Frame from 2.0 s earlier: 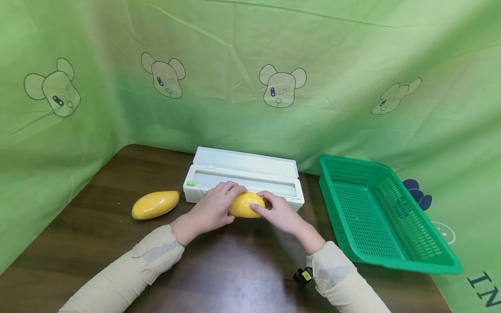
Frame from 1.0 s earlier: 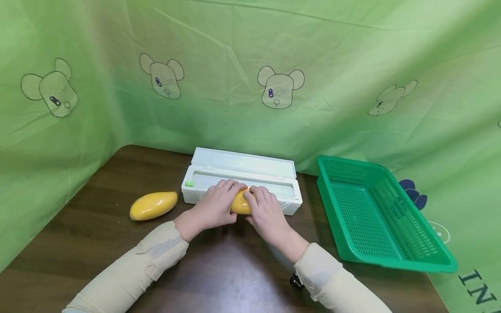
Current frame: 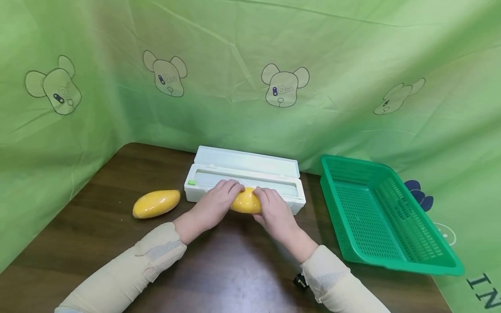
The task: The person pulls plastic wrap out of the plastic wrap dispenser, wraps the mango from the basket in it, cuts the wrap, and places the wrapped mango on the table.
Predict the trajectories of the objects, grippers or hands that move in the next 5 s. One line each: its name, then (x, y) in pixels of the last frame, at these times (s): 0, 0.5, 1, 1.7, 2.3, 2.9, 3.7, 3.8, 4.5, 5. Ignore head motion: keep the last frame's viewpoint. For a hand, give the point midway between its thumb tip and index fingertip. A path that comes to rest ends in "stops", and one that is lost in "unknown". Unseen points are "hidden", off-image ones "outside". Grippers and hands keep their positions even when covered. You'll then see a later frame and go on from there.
yellow mango: (246, 201) (245, 206) (245, 208) (244, 211) (245, 213) (245, 215) (246, 213) (245, 212) stops
clear plastic wrap sheet: (247, 190) (246, 194) (246, 196) stops
left hand: (241, 195) (236, 204) (237, 206) (237, 209) (235, 214) (240, 220) (238, 218) (239, 216) (241, 212) (243, 211)
right hand: (259, 203) (259, 211) (258, 213) (257, 215) (256, 217) (256, 219) (257, 217) (257, 216) (255, 215) (257, 211)

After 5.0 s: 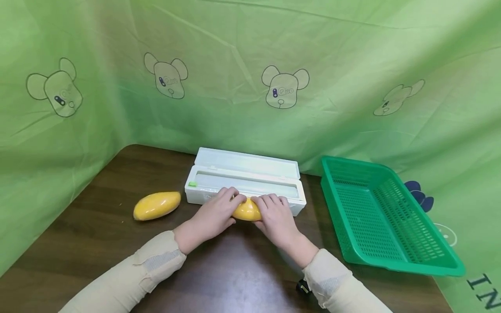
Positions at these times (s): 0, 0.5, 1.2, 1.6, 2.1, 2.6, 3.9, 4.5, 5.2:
left hand: (244, 213) (241, 207) (242, 210) (242, 211) (242, 212) (242, 207) stops

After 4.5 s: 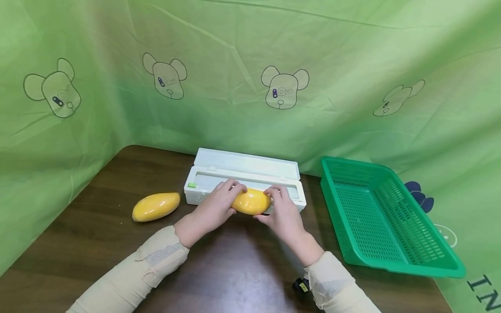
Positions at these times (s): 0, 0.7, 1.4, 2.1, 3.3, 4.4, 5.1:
yellow mango: (250, 202) (249, 204) (248, 208) (247, 210) (246, 216) stops
clear plastic wrap sheet: (250, 193) (250, 194) (249, 199) (249, 201) (246, 206) stops
left hand: (244, 203) (243, 205) (241, 209) (241, 213) (239, 219) stops
right hand: (265, 207) (264, 208) (263, 213) (262, 216) (260, 220) (264, 225) (263, 224)

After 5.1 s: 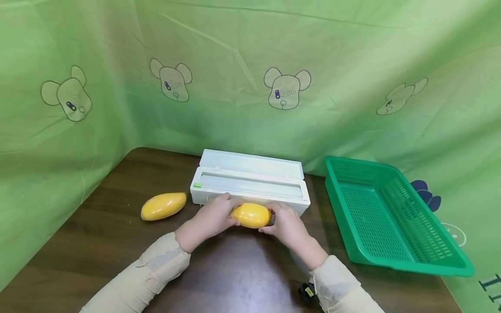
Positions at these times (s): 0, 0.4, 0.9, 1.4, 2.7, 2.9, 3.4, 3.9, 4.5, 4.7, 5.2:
yellow mango: (250, 216) (250, 214) (247, 210) (248, 209) (249, 213) (248, 214) (248, 216) (245, 216) (237, 216) stops
clear plastic wrap sheet: (251, 206) (251, 205) (250, 204) (250, 205) (250, 208) (249, 209) (223, 214) (222, 214) stops
left hand: (246, 216) (243, 214) (241, 217) (238, 218) (242, 222) (240, 211) (207, 182) stops
right hand: (267, 223) (267, 221) (266, 220) (266, 220) (267, 224) (267, 225) (266, 225) (260, 219) (207, 182) (203, 184) (207, 186)

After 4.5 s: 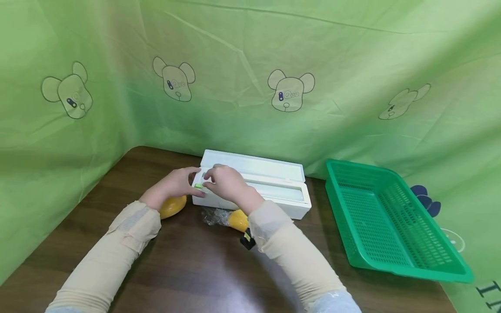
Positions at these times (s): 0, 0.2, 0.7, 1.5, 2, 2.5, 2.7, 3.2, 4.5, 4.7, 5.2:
yellow mango: (245, 221) (245, 221) (245, 221) (245, 221) (245, 221) (245, 221) (245, 221) (245, 221) (245, 221) (245, 221) (256, 220)
clear plastic wrap sheet: (220, 217) (220, 217) (220, 217) (220, 217) (220, 217) (220, 217) (220, 217) (220, 217) (220, 217) (225, 217) (254, 213)
small green cutter slider: (199, 185) (197, 186) (201, 186) (230, 190) (249, 193) (257, 194) (273, 197) (299, 200) hidden hidden (307, 202)
left hand: (206, 182) (205, 182) (205, 184) (204, 183) (204, 182) (204, 182) (204, 182) (204, 182) (203, 189) (227, 211) (250, 222)
right hand: (209, 183) (204, 185) (208, 187) (238, 191) (257, 194) (267, 196) (283, 197) (312, 202) (283, 207) (279, 207) (277, 209)

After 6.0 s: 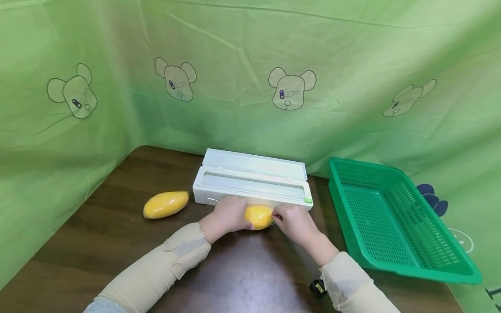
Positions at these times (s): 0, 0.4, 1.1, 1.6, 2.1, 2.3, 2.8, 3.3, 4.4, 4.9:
left hand: (253, 223) (254, 223) (252, 209) (257, 208) (252, 211) (250, 214) (245, 217) (248, 222) stops
right hand: (279, 218) (276, 226) (271, 223) (272, 224) (273, 226) (273, 227) (272, 226) (271, 226) (272, 228) (275, 220)

